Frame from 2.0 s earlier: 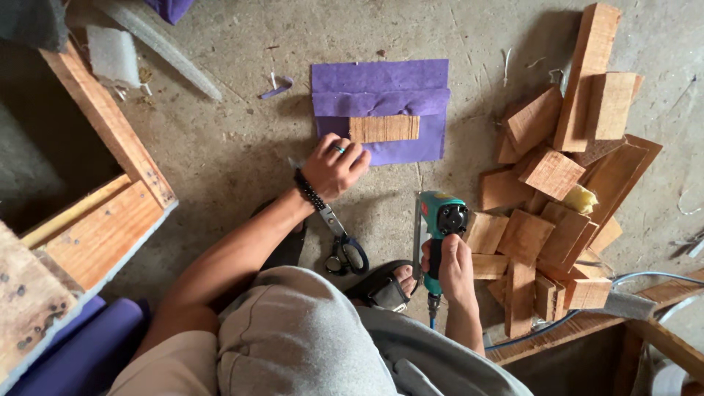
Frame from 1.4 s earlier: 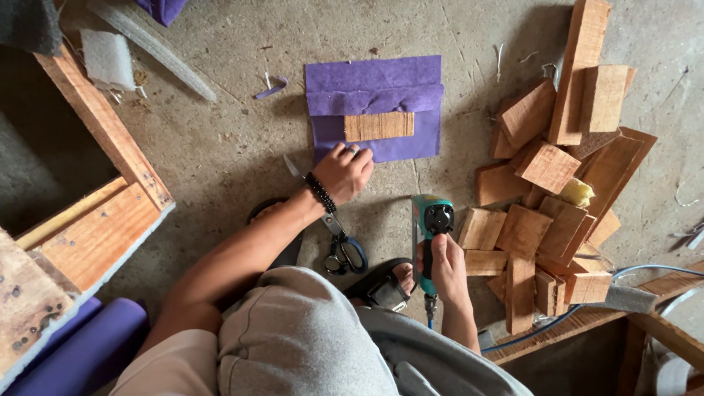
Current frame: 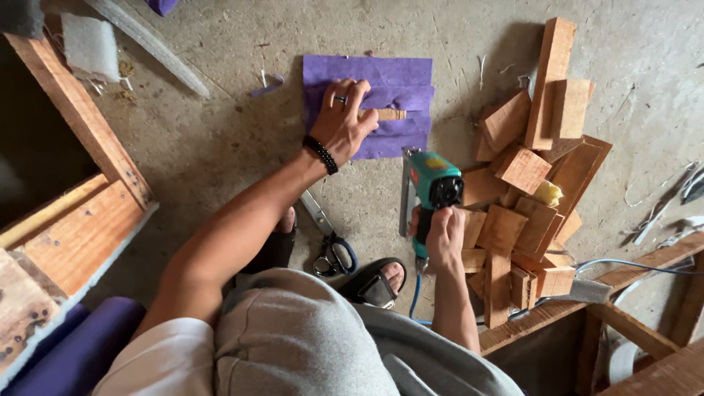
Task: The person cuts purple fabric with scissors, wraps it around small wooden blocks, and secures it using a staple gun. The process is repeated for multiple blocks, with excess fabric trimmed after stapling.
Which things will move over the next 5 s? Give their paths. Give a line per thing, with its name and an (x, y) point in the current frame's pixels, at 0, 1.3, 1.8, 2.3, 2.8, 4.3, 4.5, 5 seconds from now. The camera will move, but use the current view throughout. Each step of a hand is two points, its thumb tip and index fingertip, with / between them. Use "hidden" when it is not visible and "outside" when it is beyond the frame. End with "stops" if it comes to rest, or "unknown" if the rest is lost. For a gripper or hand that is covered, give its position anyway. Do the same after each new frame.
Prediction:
teal pneumatic staple gun: (429, 192) (394, 154) (387, 219) (381, 227) (381, 227) (381, 227) (381, 227) (387, 226)
wooden block wrapped in purple fabric: (380, 114) (373, 104) (368, 83) (388, 145) (405, 153) (393, 146) (399, 147) (389, 146)
left hand: (373, 124)/(364, 117) (342, 117)/(334, 116) (366, 113)/(373, 49) (396, 179)/(388, 118) (398, 143)/(410, 127) (416, 153)/(426, 132) (408, 156)/(421, 133) (395, 152)/(416, 122)
right hand: (448, 209)/(418, 215) (411, 168)/(396, 187) (363, 239)/(397, 207) (414, 169)/(401, 148) (427, 162)/(423, 147) (401, 159)/(395, 157) (396, 185)/(391, 185) (367, 248)/(391, 220)

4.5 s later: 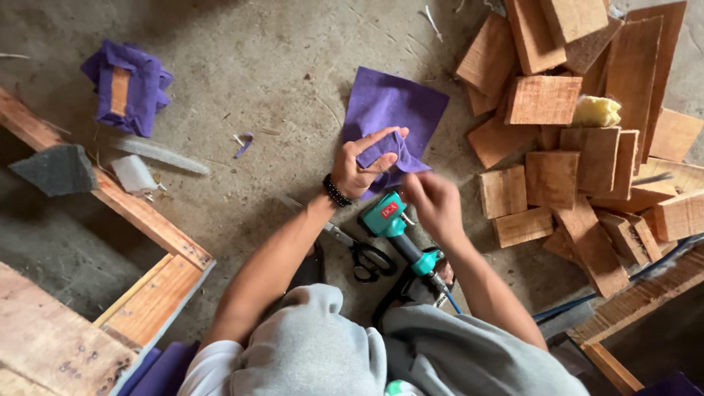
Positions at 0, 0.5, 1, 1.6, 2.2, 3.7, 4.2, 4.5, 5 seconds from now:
teal pneumatic staple gun: (397, 229) (412, 226) (425, 195) (416, 203) (417, 238) stops
wooden block wrapped in purple fabric: (382, 154) (364, 161) (358, 160) (357, 156) (413, 156) (436, 158) (455, 148) (458, 148) (447, 150)
left hand: (393, 158)/(397, 131) (386, 158)/(391, 124) (393, 158)/(396, 126) (383, 177)/(381, 131) (390, 202)/(399, 171) (415, 162)/(427, 152) (403, 176)/(420, 168) (404, 181)/(416, 172) (429, 174)/(438, 140)
right hand: (403, 185)/(402, 187) (409, 251)/(423, 217) (414, 220)/(413, 204) (416, 233)/(423, 210) (450, 211)/(440, 190) (444, 172)/(438, 158) (436, 176)/(459, 170) (423, 180)/(445, 173) (421, 175)/(438, 171)

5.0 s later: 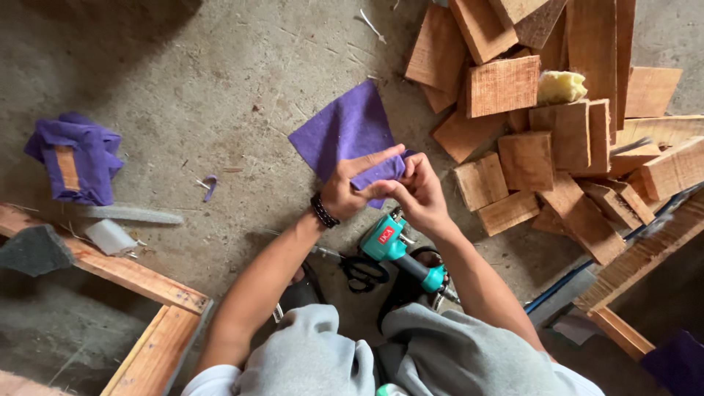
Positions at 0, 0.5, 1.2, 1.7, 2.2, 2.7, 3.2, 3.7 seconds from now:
teal pneumatic staple gun: (397, 246) (402, 240) (393, 190) (396, 197) (444, 200) (414, 221) (423, 232) (423, 232)
wooden block wrapped in purple fabric: (381, 174) (350, 166) (309, 180) (328, 177) (298, 186) (155, 131) stops
loose purple fabric square: (342, 132) (342, 132) (342, 132) (342, 132) (342, 132) (347, 180) (430, 184) (362, 139)
left hand: (392, 184)/(396, 146) (361, 158)/(362, 129) (360, 172)/(367, 139) (379, 183)/(374, 144) (313, 168)/(314, 151) (332, 154)/(301, 129) (384, 199)/(392, 198) (300, 170)/(306, 164)
right hand: (390, 181)/(407, 174) (413, 276)/(419, 232) (402, 217)/(404, 211) (411, 227)/(410, 220) (448, 241)/(463, 201) (409, 259)/(425, 213) (413, 186)/(421, 147) (505, 199)/(526, 183)

